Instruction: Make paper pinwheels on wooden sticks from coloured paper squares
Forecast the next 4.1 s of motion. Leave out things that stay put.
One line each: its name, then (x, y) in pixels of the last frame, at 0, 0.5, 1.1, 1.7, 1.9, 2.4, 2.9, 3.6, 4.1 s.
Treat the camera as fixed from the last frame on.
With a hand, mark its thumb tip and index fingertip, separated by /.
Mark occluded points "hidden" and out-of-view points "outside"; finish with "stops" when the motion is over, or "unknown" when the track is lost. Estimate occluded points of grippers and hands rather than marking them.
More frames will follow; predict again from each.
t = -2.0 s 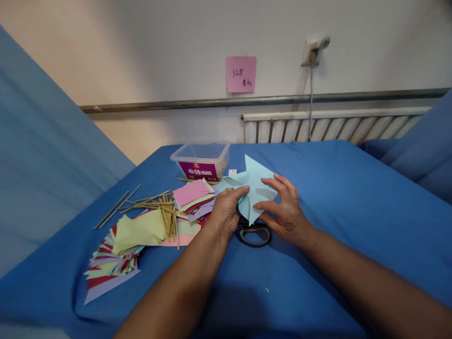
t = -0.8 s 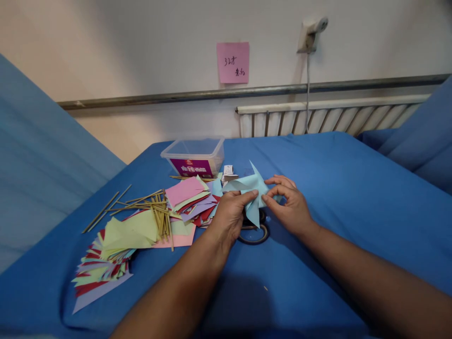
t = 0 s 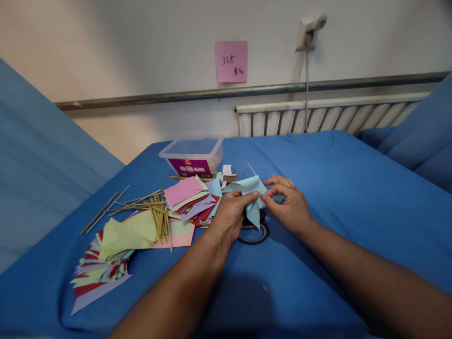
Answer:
light blue paper pinwheel: (253, 194) (252, 194) (251, 194) (267, 211) (267, 212) (264, 203) (263, 194) (261, 196) (254, 190)
left hand: (262, 193)/(261, 193) (260, 192)/(261, 191) (260, 192)/(258, 190) (263, 211)/(266, 200) (263, 214)/(266, 204) (261, 203)/(256, 187) (266, 194)/(265, 193) (264, 197)/(263, 193) (254, 189)/(252, 185)
right hand: (264, 197)/(267, 201) (264, 196)/(266, 201) (263, 196)/(265, 197) (268, 197)/(268, 174) (267, 204)/(263, 180) (263, 199)/(266, 188) (266, 191)/(272, 185) (264, 194)/(270, 188) (270, 193)/(275, 174)

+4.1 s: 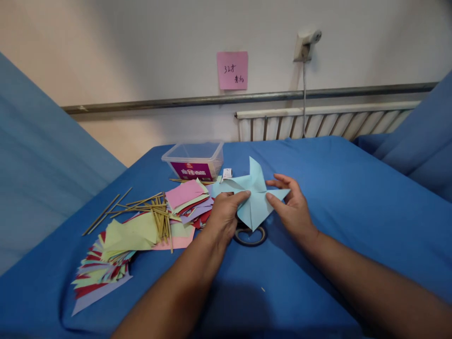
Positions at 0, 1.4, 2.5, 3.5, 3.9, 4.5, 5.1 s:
left hand: (254, 192)/(252, 188) (259, 196)/(259, 194) (262, 200)/(261, 196) (263, 199)/(262, 195) (263, 199)/(261, 196) (260, 197)/(259, 194) (263, 201)/(260, 195)
right hand: (269, 195)/(274, 178) (261, 202)/(265, 205) (262, 201)/(268, 208) (263, 201)/(269, 207) (263, 201)/(268, 207) (262, 201)/(266, 206) (263, 198)/(267, 185)

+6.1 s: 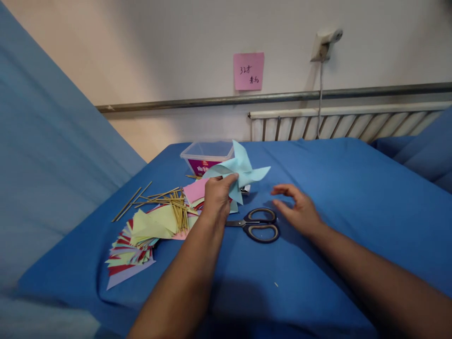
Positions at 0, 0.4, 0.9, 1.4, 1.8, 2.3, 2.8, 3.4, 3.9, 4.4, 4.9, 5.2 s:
light blue paper pinwheel: (238, 172) (224, 168) (223, 167) (229, 168) (227, 168) (227, 169) (228, 169) (230, 169) (237, 172) (237, 171) (240, 172) (242, 173)
black-handled scissors: (253, 224) (254, 224) (281, 212) (289, 207) stops
left hand: (241, 175)/(238, 173) (226, 169)/(221, 167) (226, 169)/(221, 167) (230, 171)/(226, 170) (229, 171)/(224, 170) (229, 171)/(225, 170) (231, 172)/(227, 171) (232, 172)/(227, 171) (239, 174)/(235, 174) (240, 174)/(235, 173) (242, 175)/(238, 174) (244, 176)/(239, 175)
right hand: (276, 201)/(275, 191) (271, 230)/(261, 224) (296, 205)/(285, 201) (242, 187)/(242, 187) (245, 189)/(244, 185) (247, 189)/(245, 187) (247, 190)/(245, 189) (247, 185)/(247, 186) (258, 207)/(259, 210) (263, 198)/(261, 198) (263, 203)/(262, 206) (263, 205)/(260, 207)

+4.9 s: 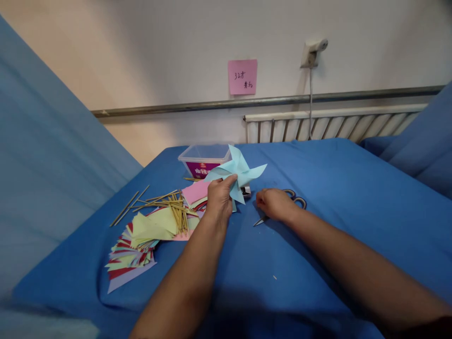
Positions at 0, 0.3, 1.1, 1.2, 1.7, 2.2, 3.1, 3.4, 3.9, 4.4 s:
light blue paper pinwheel: (237, 173) (239, 174) (243, 175) (242, 175) (257, 180) (262, 181) stops
left hand: (240, 175)/(236, 175) (241, 176)/(237, 175) (244, 177)/(241, 175) (244, 177)/(241, 175) (257, 184)/(254, 182) (265, 187)/(263, 186) stops
right hand: (261, 202)/(260, 206) (261, 204)/(258, 207) (263, 203)/(260, 207) (264, 203)/(260, 206) (267, 193)/(263, 191) (269, 188)/(265, 189) (272, 190)/(266, 189) (272, 190)/(267, 188) stops

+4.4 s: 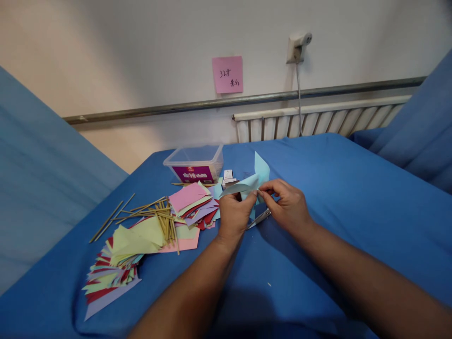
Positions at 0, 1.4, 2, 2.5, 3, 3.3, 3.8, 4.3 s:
right hand: (263, 193)/(260, 192) (259, 192)/(263, 172) (259, 193)/(259, 189) stops

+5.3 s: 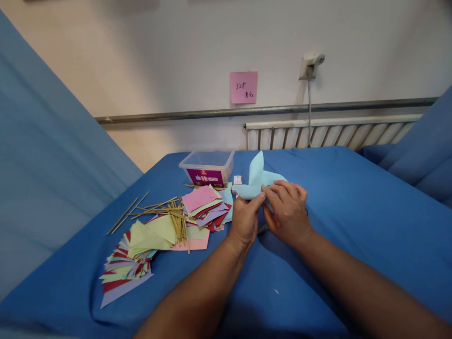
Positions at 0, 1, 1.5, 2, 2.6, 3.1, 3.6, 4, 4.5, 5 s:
light blue paper pinwheel: (260, 185) (237, 176) (168, 196) (125, 214) (161, 206) (219, 173) (206, 175) (213, 177) (217, 179) (234, 186)
bunch of wooden sticks: (178, 221) (178, 221) (178, 224) (177, 226) (199, 215) (253, 185) (232, 202) (230, 208) (240, 220) (240, 220)
left hand: (267, 194)/(264, 186) (236, 177)/(232, 175) (167, 200)/(160, 195) (129, 218)/(121, 213) (163, 208)/(155, 204) (219, 175)/(213, 173) (208, 177)/(204, 177) (214, 179)/(210, 179) (218, 180)/(214, 179) (236, 187)/(231, 188)
right hand: (266, 203)/(261, 189) (254, 211)/(249, 210) unknown

